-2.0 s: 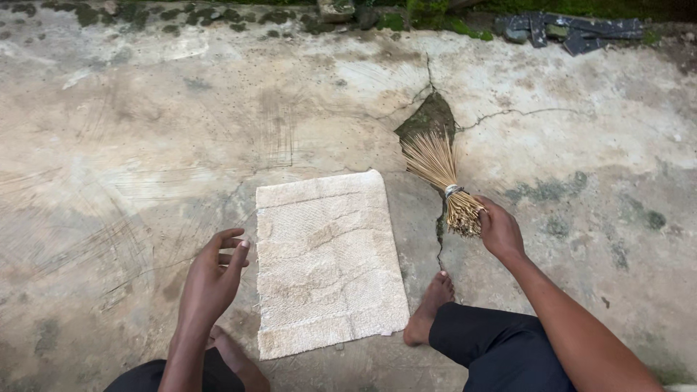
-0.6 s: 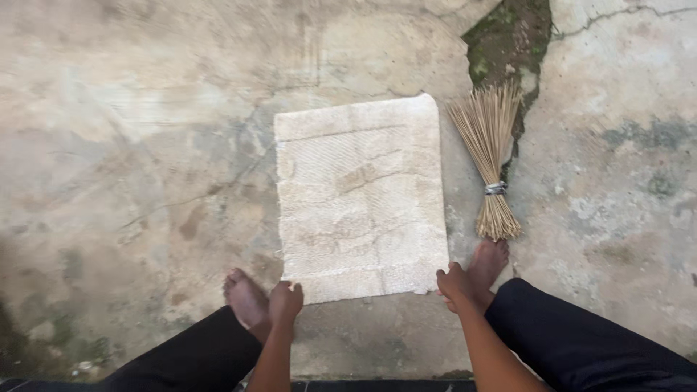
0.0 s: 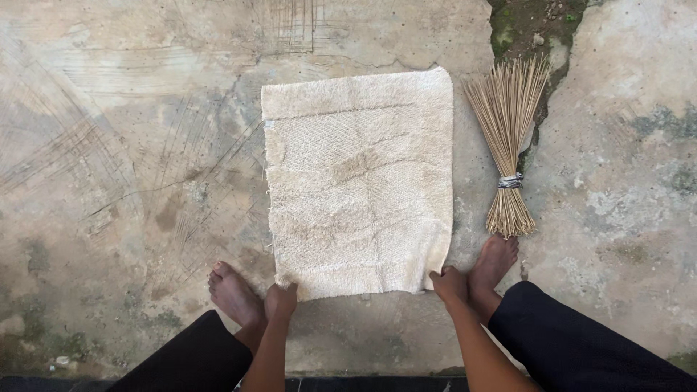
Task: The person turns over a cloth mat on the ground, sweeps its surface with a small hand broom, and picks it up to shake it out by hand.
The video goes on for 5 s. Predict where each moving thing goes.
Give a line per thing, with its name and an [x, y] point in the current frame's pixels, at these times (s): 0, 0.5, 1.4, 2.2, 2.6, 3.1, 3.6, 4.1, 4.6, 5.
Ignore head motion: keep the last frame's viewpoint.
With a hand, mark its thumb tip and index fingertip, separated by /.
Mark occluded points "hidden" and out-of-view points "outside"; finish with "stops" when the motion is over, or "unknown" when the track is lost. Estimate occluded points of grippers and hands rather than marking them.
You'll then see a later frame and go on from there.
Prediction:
cream cloth mat with dark backing: [358, 183] [359, 189] [450, 169] [413, 212] [427, 216] [476, 251] outside outside [437, 376] [391, 271]
left hand: [296, 285]/[282, 291] [297, 231]/[286, 234] outside [71, 223]/[105, 218] [3, 246]/[62, 226] [170, 209]/[181, 179] unknown
right hand: [430, 270]/[440, 275] [448, 215]/[463, 210] unknown

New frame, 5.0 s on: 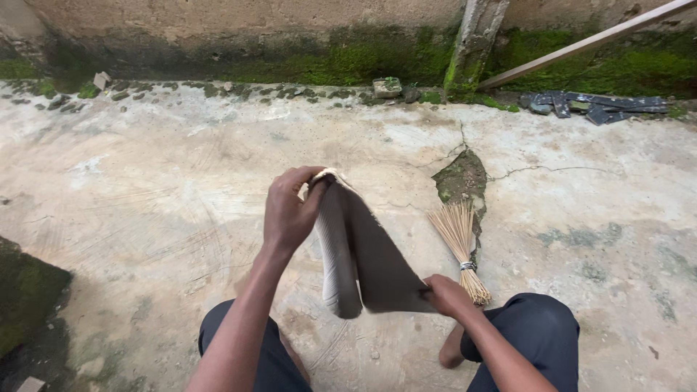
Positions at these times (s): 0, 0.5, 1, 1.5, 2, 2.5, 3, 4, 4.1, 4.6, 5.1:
cream cloth mat with dark backing: [364, 256] [375, 257] [365, 260] [381, 259] [377, 264] [380, 265] [385, 254] [377, 256] [378, 256] [377, 276] [370, 256]
left hand: [322, 186]/[325, 174] [275, 224]/[275, 220] [280, 237]/[284, 236] [282, 241]/[282, 233] [290, 247]/[289, 246] [287, 247]/[284, 242] [285, 262]/[282, 257] [278, 250]/[277, 244] [278, 250]/[277, 245] [277, 248]/[275, 244] [270, 232]/[270, 227]
right hand: [424, 293]/[421, 284] [484, 235]/[481, 231] [484, 251]/[472, 237] [494, 250]/[481, 233] [493, 249]/[483, 233] [495, 245]/[481, 234] [496, 254]/[487, 256] [491, 253]/[480, 240] [492, 253]/[480, 241] [490, 251]/[479, 239] [494, 231]/[481, 222]

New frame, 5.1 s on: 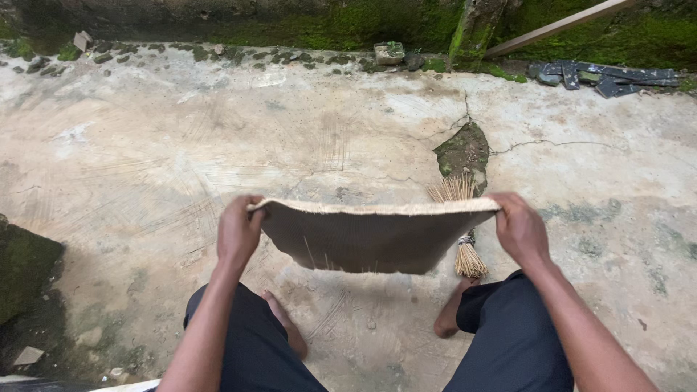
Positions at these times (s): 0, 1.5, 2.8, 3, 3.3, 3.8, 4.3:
cream cloth mat with dark backing: [368, 234] [373, 202] [376, 223] [376, 225] [373, 232] [375, 198] [377, 263]
left hand: [262, 209]/[261, 204] [252, 191]/[253, 186] [266, 219]/[262, 216] [267, 218]/[264, 214] [254, 199]/[251, 197] [259, 194]/[258, 191] [268, 219]/[266, 216]
right hand: [500, 207]/[487, 198] [529, 167]/[519, 159] [497, 219]/[486, 208] [500, 218]/[489, 204] [504, 197]/[494, 186] [511, 202]/[498, 194] [500, 219]/[494, 211]

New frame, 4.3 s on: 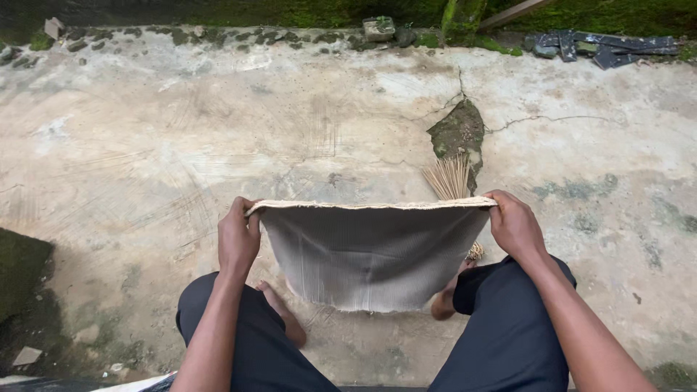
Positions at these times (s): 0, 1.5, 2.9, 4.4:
cream cloth mat with dark backing: [370, 253] [365, 215] [362, 224] [366, 237]
left hand: [257, 213]/[255, 209] [223, 175]/[222, 175] [245, 219]/[245, 213] [242, 226]/[239, 218]
right hand: [494, 205]/[488, 196] [534, 168]/[518, 157] [484, 211]/[476, 201] [495, 214]/[488, 210]

